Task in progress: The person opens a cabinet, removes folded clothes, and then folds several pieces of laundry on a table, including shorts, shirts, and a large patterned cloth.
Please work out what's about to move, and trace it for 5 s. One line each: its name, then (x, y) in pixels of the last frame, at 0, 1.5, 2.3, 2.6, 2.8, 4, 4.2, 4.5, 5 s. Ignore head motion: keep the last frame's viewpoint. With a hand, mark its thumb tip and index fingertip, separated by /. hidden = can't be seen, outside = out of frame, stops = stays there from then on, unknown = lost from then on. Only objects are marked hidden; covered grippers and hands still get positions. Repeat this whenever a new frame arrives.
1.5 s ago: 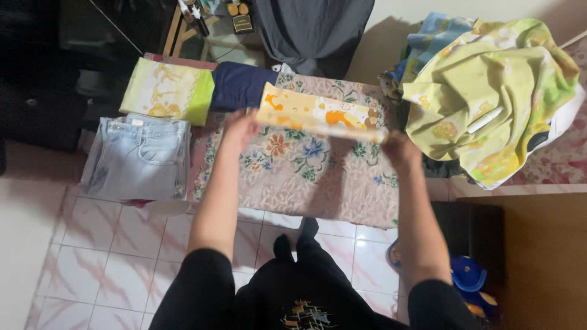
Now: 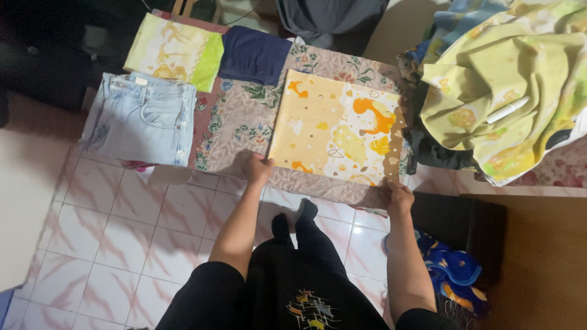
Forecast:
yellow dinosaur-print cloth with brown border: (337, 128) (309, 121) stops
left hand: (272, 159)/(262, 157) (283, 144)/(283, 143) (298, 103)/(297, 102) (303, 91)/(300, 89) (302, 81)/(302, 80) (280, 142)/(274, 143) (281, 149)/(270, 145) (280, 152)/(271, 151) (290, 123)/(292, 125)
right hand: (389, 179)/(392, 180) (312, 178)/(320, 154) (320, 172)/(324, 168) (324, 172)/(324, 164) (327, 174)/(324, 165) (323, 179)/(322, 170) (322, 180)/(322, 169) (307, 184)/(313, 165) (285, 151)/(286, 145)

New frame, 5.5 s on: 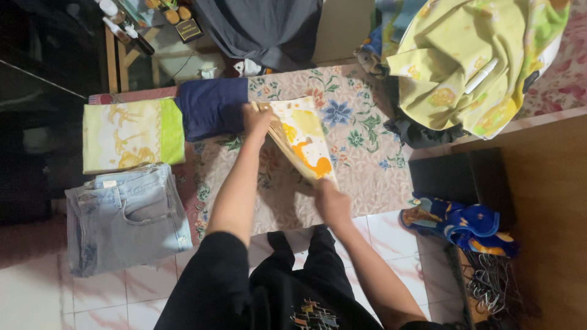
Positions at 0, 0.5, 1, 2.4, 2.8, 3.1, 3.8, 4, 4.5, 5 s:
yellow dinosaur-print cloth with brown border: (298, 139) (292, 161) (292, 175) (291, 174) (290, 176) (291, 175) (274, 170) (220, 149) (123, 131) (125, 131)
left hand: (268, 110)/(254, 100) (237, 162)/(239, 148) (249, 162)/(244, 158) (293, 204)/(285, 181) (275, 222)/(276, 203) (258, 201)/(246, 194) (220, 173)/(225, 167) (162, 160)/(163, 150) (78, 150)/(79, 149) (74, 137)/(79, 131)
right hand: (319, 190)/(320, 183) (351, 175)/(349, 170) (332, 142)/(333, 141) (302, 193)/(306, 169) (318, 194)/(322, 173) (326, 187)/(342, 168) (319, 161)/(311, 156) (270, 142)/(263, 136) (173, 135)/(172, 131) (178, 130)/(181, 129)

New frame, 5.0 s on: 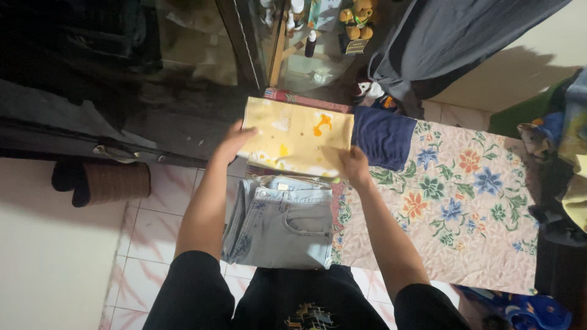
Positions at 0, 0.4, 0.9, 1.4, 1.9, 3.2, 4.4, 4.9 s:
yellow dinosaur-print cloth with brown border: (296, 138) (355, 139) (450, 212) (445, 218) (446, 218) (492, 216) (457, 221) (451, 218)
left hand: (256, 130)/(256, 124) (311, 129)/(310, 118) (408, 203)/(402, 192) (479, 225)/(462, 217) (490, 208)/(477, 198) (413, 239)/(411, 232) (390, 247)/(380, 244) (400, 183)/(390, 182)
right hand: (342, 151)/(341, 150) (412, 158)/(410, 154) (499, 229)/(501, 218) (485, 229)/(481, 218) (490, 226)/(484, 224) (551, 267)/(547, 266) (513, 268)/(521, 260) (518, 204)/(523, 194)

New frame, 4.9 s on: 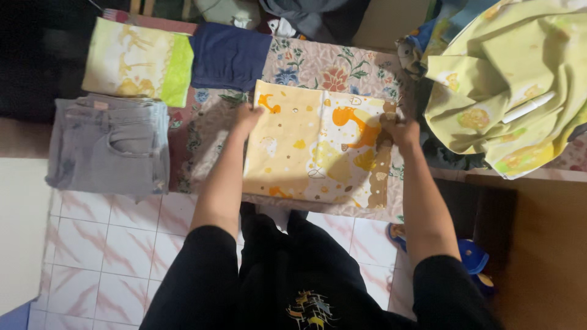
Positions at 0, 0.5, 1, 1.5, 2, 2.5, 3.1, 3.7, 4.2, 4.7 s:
yellow dinosaur-print cloth with brown border: (319, 145) (320, 146) (317, 161) (317, 158) (318, 157) (318, 154) (317, 154) (320, 156) (319, 156) (336, 161)
left hand: (264, 109)/(258, 111) (256, 100)/(255, 95) (255, 124)/(251, 124) (257, 114)/(246, 106) (255, 107)/(244, 103) (308, 133)/(308, 109) (287, 125)/(276, 105) (264, 111)/(258, 94) (264, 116)/(259, 107) (295, 114)/(302, 109)
right hand: (384, 123)/(394, 114) (396, 117)/(397, 114) (398, 133)/(395, 134) (391, 130)/(398, 123) (390, 127)/(401, 122) (333, 136)/(340, 120) (358, 128)/(378, 110) (338, 146)/(351, 124) (300, 152)/(316, 129) (271, 170)/(293, 164)

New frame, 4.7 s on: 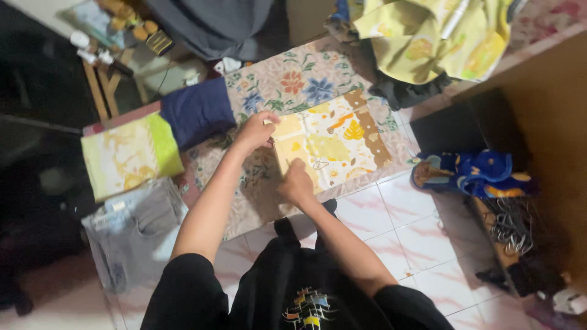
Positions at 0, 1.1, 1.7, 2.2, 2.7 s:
yellow dinosaur-print cloth with brown border: (328, 145) (350, 136) (342, 136) (343, 134) (341, 132)
left hand: (274, 126)/(278, 119) (355, 89)/(352, 91) (314, 103)/(311, 105) (325, 115)/(322, 101) (342, 130)/(329, 107)
right hand: (281, 182)/(296, 167) (369, 108)/(377, 100) (352, 87)/(360, 90) (347, 105)/(355, 91) (350, 110)/(363, 87)

